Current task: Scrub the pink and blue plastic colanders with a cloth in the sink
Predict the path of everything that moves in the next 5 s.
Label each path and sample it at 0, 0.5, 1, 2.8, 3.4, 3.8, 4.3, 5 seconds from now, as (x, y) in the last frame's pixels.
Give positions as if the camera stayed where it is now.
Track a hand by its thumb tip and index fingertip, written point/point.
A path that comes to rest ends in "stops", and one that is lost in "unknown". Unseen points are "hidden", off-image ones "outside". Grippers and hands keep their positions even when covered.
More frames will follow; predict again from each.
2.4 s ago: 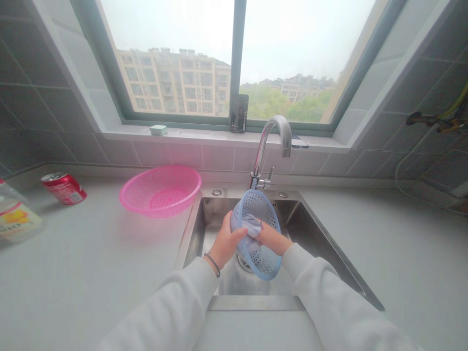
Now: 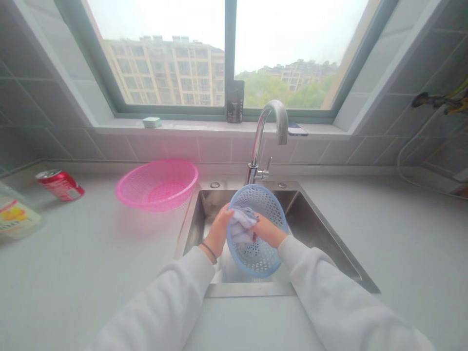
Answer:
pale lavender cloth: (243, 223) (255, 210) (245, 229) (241, 227) (249, 212) (251, 208) (244, 226) (255, 205)
right hand: (237, 224)/(236, 221) (256, 199)/(246, 203) (237, 229)/(234, 221) (235, 226)/(232, 221) (249, 207)/(247, 200) (249, 207)/(248, 201) (239, 221)/(235, 218) (253, 205)/(252, 198)

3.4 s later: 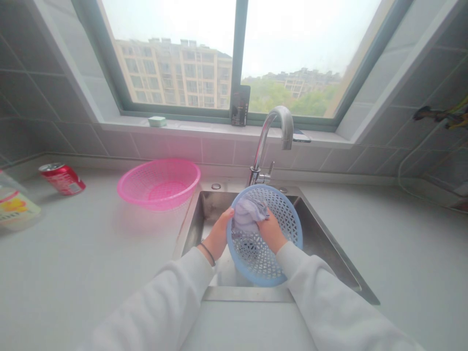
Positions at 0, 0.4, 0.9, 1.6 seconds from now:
pale lavender cloth: (249, 215) (252, 211) (244, 229) (256, 209)
left hand: (238, 208)/(249, 205) (238, 210)/(245, 205) (229, 205)/(243, 208) unknown
right hand: (250, 210)/(248, 203) (250, 210)/(249, 204) (240, 224)/(236, 220) (254, 208)/(253, 202)

